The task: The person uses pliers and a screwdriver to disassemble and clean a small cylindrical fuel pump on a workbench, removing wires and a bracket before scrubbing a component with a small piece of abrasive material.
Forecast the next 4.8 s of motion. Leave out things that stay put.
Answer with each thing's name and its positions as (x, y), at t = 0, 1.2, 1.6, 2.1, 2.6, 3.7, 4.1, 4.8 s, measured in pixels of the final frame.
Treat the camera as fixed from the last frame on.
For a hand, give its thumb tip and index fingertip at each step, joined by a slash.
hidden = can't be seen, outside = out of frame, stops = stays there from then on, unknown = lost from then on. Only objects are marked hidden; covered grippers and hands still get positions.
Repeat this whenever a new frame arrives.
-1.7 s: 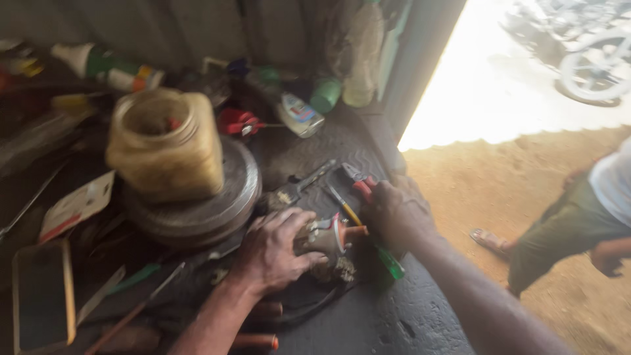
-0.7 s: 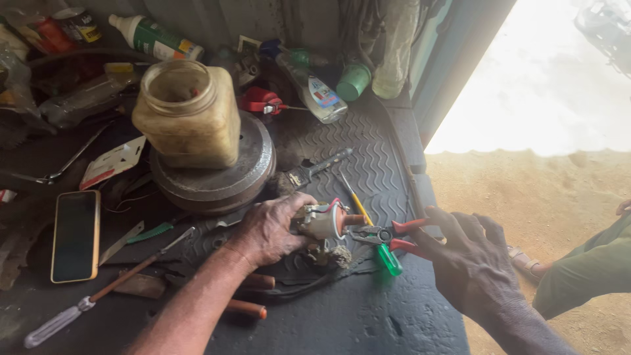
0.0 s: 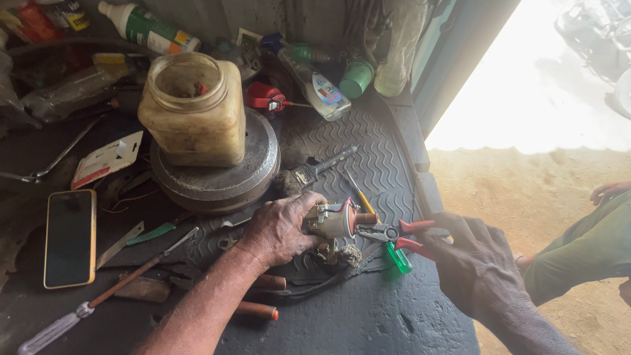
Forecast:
right hand: (451, 253)/(405, 230) (435, 249)/(399, 239) (434, 246)/(392, 237) (416, 255)/(392, 238) (438, 253)/(392, 239) (422, 265)/(402, 251) (440, 248)/(409, 227) (432, 248)/(397, 244)

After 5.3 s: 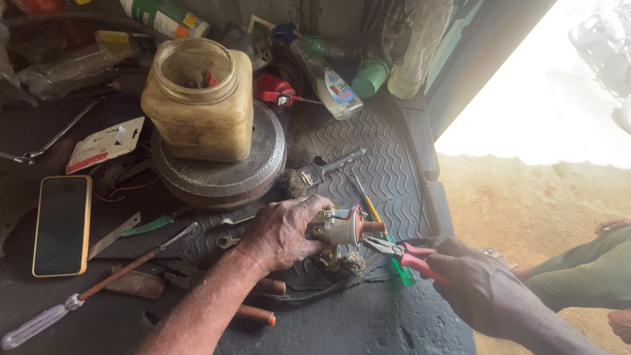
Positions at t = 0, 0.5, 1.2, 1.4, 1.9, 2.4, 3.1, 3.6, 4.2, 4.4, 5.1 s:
red-handled pliers: (411, 256) (413, 244) (412, 246) (412, 250) (412, 256) (411, 246) (411, 246) (410, 251) (422, 202) (402, 196) (400, 194)
left hand: (327, 252)/(329, 206) (329, 251)/(330, 206) (326, 254)/(329, 208) (328, 251)/(330, 206) (327, 251)/(329, 206) (327, 253)/(329, 207) (329, 252)/(329, 206) (325, 250)/(328, 204) (327, 253)/(330, 206) (328, 252)/(332, 206) (344, 228)/(340, 219)
right hand: (427, 279)/(400, 258) (451, 262)/(408, 235) (438, 263)/(408, 244) (433, 268)/(419, 262) (429, 280)/(403, 258) (449, 263)/(409, 240) (445, 264)/(411, 254) (439, 263)/(427, 263) (435, 222)/(432, 227) (416, 216)/(419, 189) (402, 260)/(410, 234)

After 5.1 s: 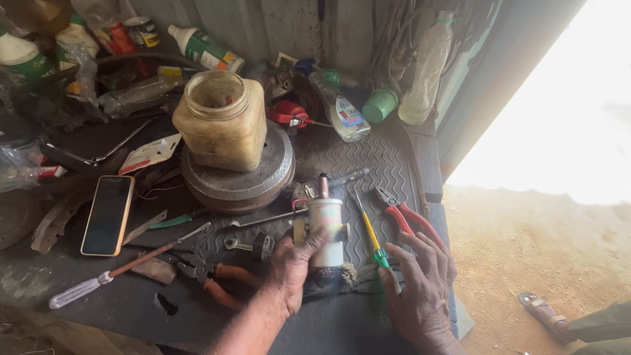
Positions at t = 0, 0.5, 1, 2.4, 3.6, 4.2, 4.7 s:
cylindrical metal fuel pump with bracket: (326, 232) (317, 223) (323, 232) (322, 224) (319, 223) (326, 225) (329, 227)
dirty wad of cotton rag: (347, 274) (369, 269) (391, 263) (351, 234) (337, 234) (361, 261) (307, 249)
left hand: (325, 231)/(329, 228) (303, 220)/(311, 222) (323, 245)/(327, 212) (322, 242)/(315, 201) (314, 232)/(315, 205) (304, 223)/(321, 213) (302, 225)/(321, 222)
right hand: (384, 271)/(391, 245) (334, 279)/(336, 258) (384, 272)/(392, 263) (300, 273)/(340, 240) (285, 284)/(328, 246) (353, 268)/(353, 259) (298, 274)/(290, 241)

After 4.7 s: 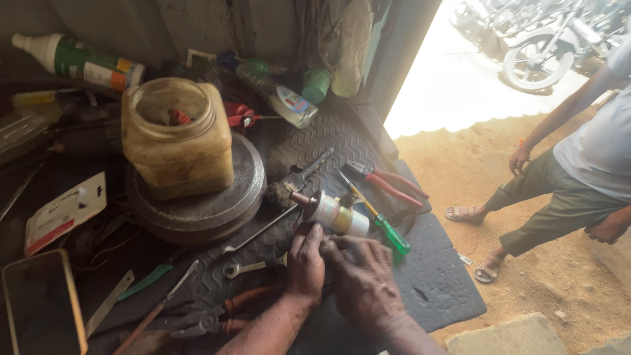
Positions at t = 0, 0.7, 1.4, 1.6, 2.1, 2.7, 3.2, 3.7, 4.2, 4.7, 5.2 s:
cylindrical metal fuel pump with bracket: (338, 217) (337, 214) (346, 213) (358, 213) (405, 208) (403, 201) (369, 227) (395, 229) (402, 221) (405, 227) (404, 227)
dirty wad of cotton rag: (328, 247) (356, 248) (379, 250) (373, 266) (391, 274) (399, 270) (403, 267) (400, 269) (417, 232) (407, 220) (407, 222)
left hand: (313, 225)/(326, 215) (315, 224)/(325, 216) (341, 230)/(333, 205) (341, 218)/(335, 205) (393, 217)/(377, 199) (399, 212)/(377, 196) (337, 232)/(329, 221) (390, 249)/(402, 195) (396, 239)/(385, 209) (400, 246)/(399, 211) (396, 243)/(395, 208)
right hand: (341, 273)/(324, 244) (342, 271)/(322, 236) (392, 259)/(388, 252) (387, 275)/(385, 264) (408, 275)/(404, 273) (415, 273)/(414, 267) (416, 271)/(415, 266) (414, 271)/(414, 265) (432, 245)/(425, 230) (412, 227)/(411, 219) (405, 235)/(406, 228)

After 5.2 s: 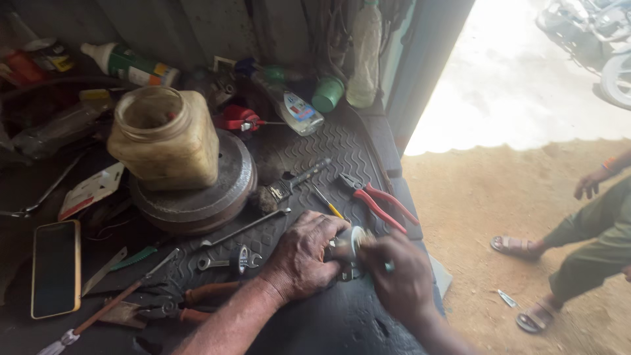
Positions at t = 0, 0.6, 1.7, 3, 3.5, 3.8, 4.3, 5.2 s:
cylindrical metal fuel pump with bracket: (345, 248) (351, 248) (324, 243) (333, 254) (327, 261) (329, 251) stops
dirty wad of cotton rag: (366, 243) (349, 217) (334, 223) hidden hidden hidden hidden hidden
folded brown piece of sandpaper: (120, 314) (120, 314) (120, 314) (120, 314) (120, 314) (120, 314) (178, 306) (308, 288)
left hand: (341, 261)/(345, 226) (348, 265)/(346, 225) (337, 270)/(330, 202) (347, 281)/(339, 212) (320, 292)/(315, 249) (303, 307)/(296, 258) (145, 323)/(147, 302) (300, 272)/(294, 231)
right hand: (360, 256)/(364, 249) (360, 228)/(361, 220) (348, 242)/(340, 223) (367, 309)/(366, 297) (355, 303)/(352, 293) (360, 302)/(356, 292) (334, 313)/(321, 305) (336, 299)/(336, 270)

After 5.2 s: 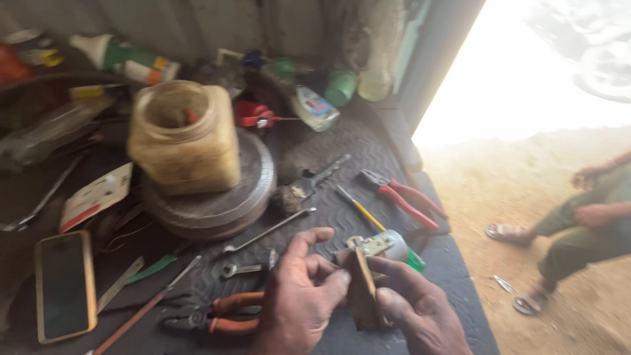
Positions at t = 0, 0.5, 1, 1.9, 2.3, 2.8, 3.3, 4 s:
cylindrical metal fuel pump with bracket: (380, 250) (380, 250) (380, 250) (373, 239) (367, 234) (372, 237) (372, 237) (425, 256)
folded brown piece of sandpaper: (363, 289) (396, 287) (398, 305) (380, 210) (371, 191) (379, 187) (426, 215) (493, 255)
left hand: (348, 272)/(332, 229) (376, 271)/(363, 235) (380, 277)/(367, 241) (381, 237)/(376, 223) (376, 232)/(372, 217) (379, 234)/(373, 220) (381, 232)/(374, 221) (454, 249)/(430, 238)
right hand: (384, 296)/(374, 266) (394, 294)/(394, 272) (392, 335)/(399, 302) (392, 216)/(386, 216) (388, 215)/(387, 223) (384, 208)/(380, 212) (392, 209)/(387, 218) (452, 248)/(436, 219)

